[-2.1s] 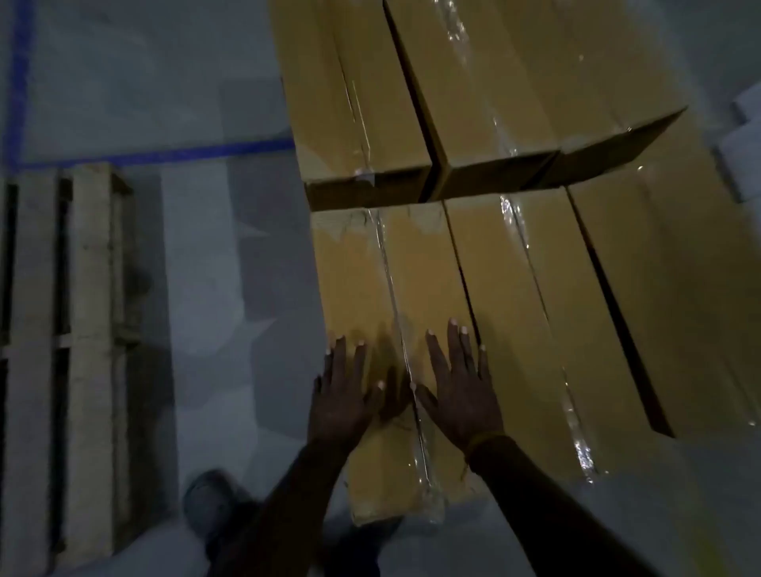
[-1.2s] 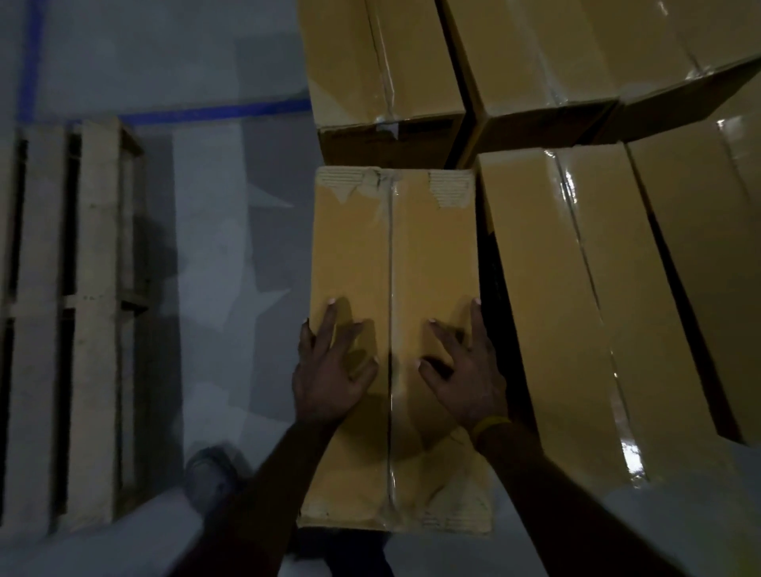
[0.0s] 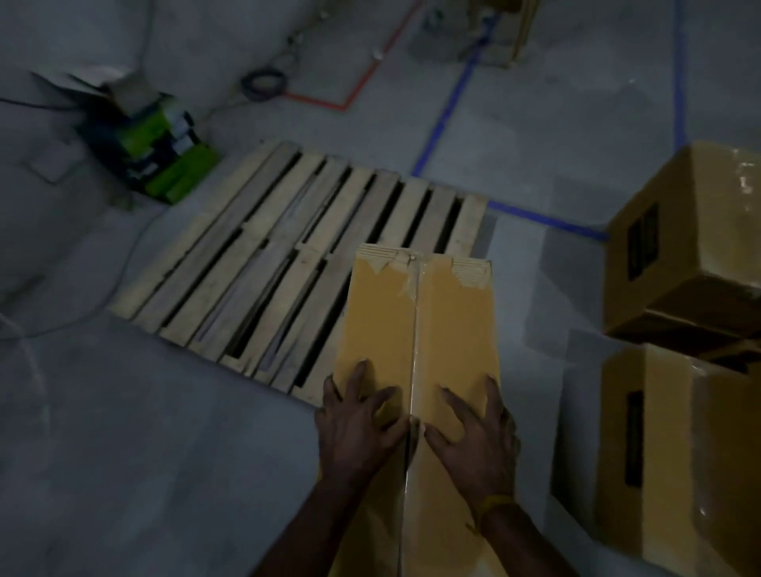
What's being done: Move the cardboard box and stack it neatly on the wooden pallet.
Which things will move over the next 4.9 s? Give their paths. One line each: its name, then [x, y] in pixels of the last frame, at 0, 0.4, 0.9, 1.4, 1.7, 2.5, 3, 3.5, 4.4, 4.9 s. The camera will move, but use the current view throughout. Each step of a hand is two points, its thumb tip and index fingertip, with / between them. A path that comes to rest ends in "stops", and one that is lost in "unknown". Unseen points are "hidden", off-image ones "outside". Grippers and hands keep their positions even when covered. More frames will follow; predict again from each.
long cardboard box with torn corners: [414, 422] [318, 316] [222, 239] [134, 214] [130, 215] [130, 210] [219, 244] stops
left hand: [410, 421]/[392, 388] [317, 324]/[307, 314] [222, 253]/[223, 250] [139, 230]/[146, 226] [136, 230]/[142, 226] [158, 240]/[165, 230] [247, 288]/[255, 274] [380, 369]/[382, 344] [603, 410]/[593, 383] [753, 448]/[722, 415]
right hand: [425, 426]/[443, 387] [331, 335]/[350, 307] [235, 271]/[259, 249] [147, 247]/[173, 230] [142, 245]/[164, 228] [166, 256]/[184, 235] [258, 302]/[285, 283] [389, 398]/[429, 381] [613, 444]/[654, 440] [757, 467]/outside

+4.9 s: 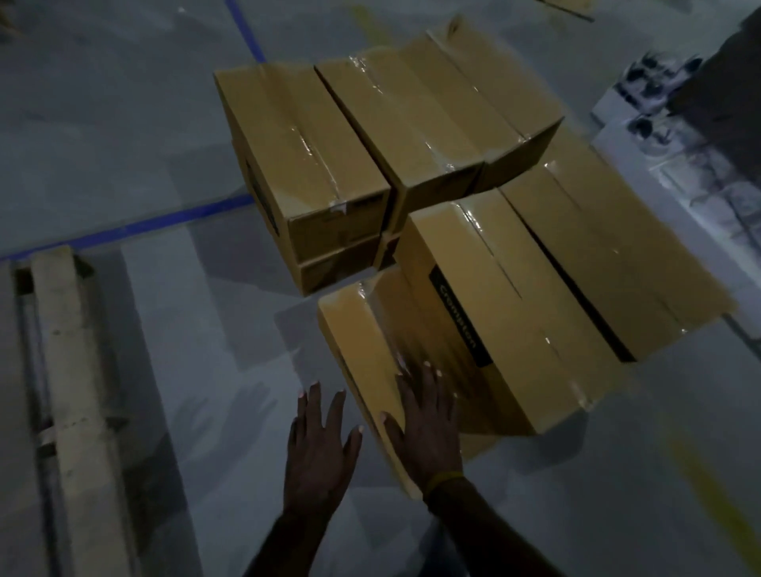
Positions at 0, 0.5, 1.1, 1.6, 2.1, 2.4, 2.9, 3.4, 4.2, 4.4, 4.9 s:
long taped cardboard box: [505, 307] [505, 307] [492, 317] [403, 389] [145, 563] outside outside outside outside outside outside
left hand: [359, 424]/[341, 390] [529, 324]/[500, 297] [519, 325]/[487, 305] [412, 407]/[378, 378] outside outside outside outside outside outside outside
right hand: [387, 417]/[402, 383] [531, 320]/[534, 288] [526, 323]/[533, 287] [430, 403]/[436, 362] outside/[104, 570] outside outside outside outside outside outside

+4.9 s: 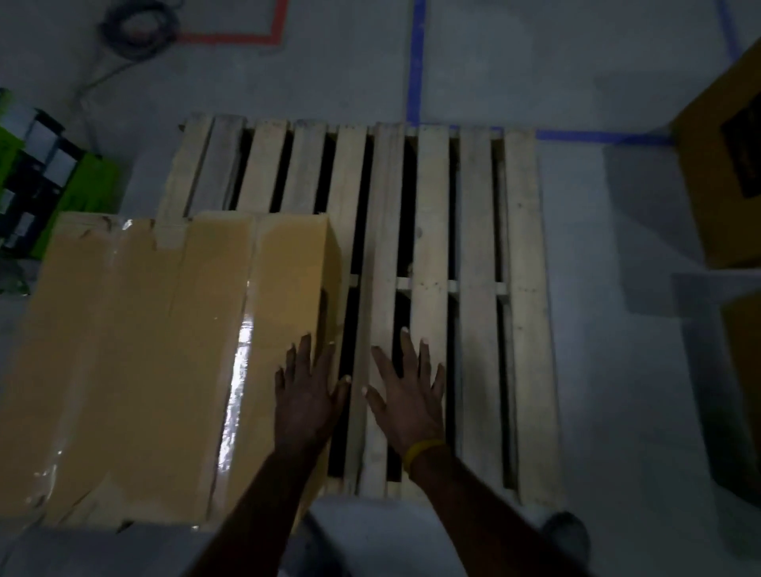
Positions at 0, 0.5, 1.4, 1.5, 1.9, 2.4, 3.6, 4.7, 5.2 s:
long taped cardboard box: [743, 387] [743, 387] [743, 387] [743, 387] [743, 387] [743, 387] outside [524, 427] [418, 397]
left hand: [347, 378]/[329, 346] [595, 393]/[541, 353] outside outside outside outside outside [709, 569]/[610, 482] [449, 434]/[416, 394]
right hand: [368, 384]/[376, 341] [596, 397]/[612, 347] outside outside outside outside outside [716, 553]/[704, 469] [459, 431]/[478, 384]

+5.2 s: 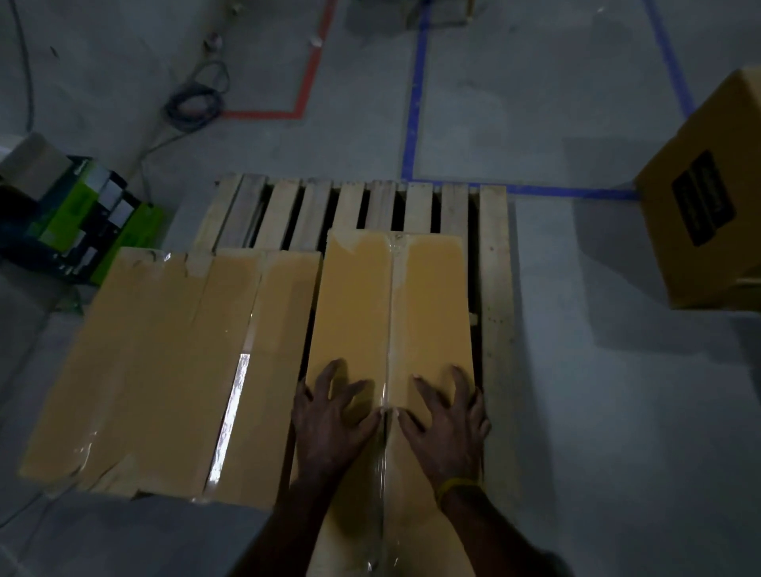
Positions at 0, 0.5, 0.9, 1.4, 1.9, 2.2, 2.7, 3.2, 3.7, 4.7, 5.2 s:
long taped cardboard box: [386, 404] [368, 402] [367, 389] [362, 377] stops
left hand: [380, 409]/[365, 384] [347, 407]/[342, 383] [343, 426]/[335, 383] [343, 498]/[327, 412] outside outside unknown
right hand: [397, 415]/[416, 381] [367, 411]/[387, 381] [378, 421]/[386, 377] [375, 526]/[398, 439] outside unknown

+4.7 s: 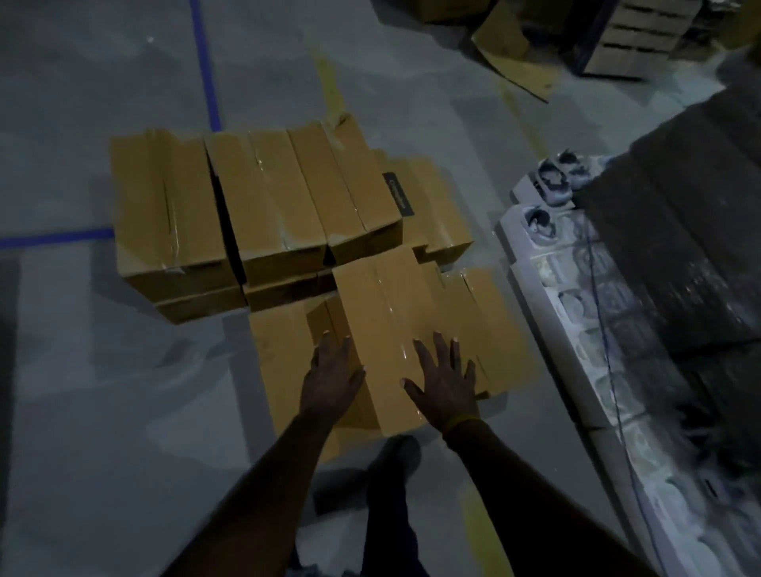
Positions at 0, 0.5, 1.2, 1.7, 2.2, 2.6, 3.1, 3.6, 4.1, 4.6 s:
long taped cardboard box: [395, 335] [395, 335] [396, 349] [359, 349] [272, 389] [158, 490] outside outside outside outside
left hand: [364, 367]/[342, 337] [405, 345]/[380, 321] [404, 342]/[381, 327] [357, 351]/[334, 329] [229, 432]/[197, 393] outside outside outside outside outside
right hand: [405, 377]/[421, 337] [427, 339]/[426, 315] [413, 339]/[415, 315] [371, 348]/[381, 316] [255, 425]/[280, 370] outside/[128, 519] outside outside outside outside

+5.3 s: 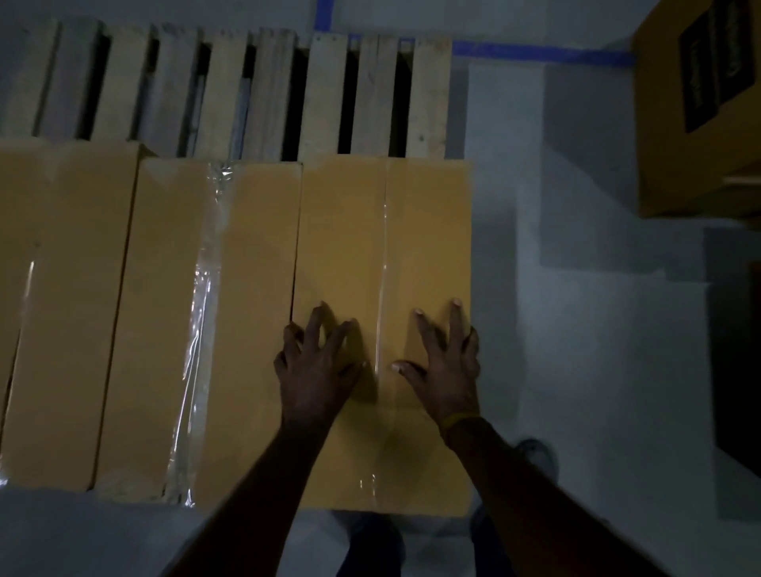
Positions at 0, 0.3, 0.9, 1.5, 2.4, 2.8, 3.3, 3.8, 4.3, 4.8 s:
long taped cardboard box: [740, 369] [740, 369] [740, 369] [740, 369] [740, 369] [747, 373] [748, 383] outside outside outside
left hand: [366, 368]/[346, 320] [375, 369]/[353, 318] [636, 452]/[583, 389] outside outside outside outside outside unknown
right hand: [393, 363]/[422, 308] [416, 372]/[434, 314] [685, 447]/[688, 381] outside outside outside outside outside unknown

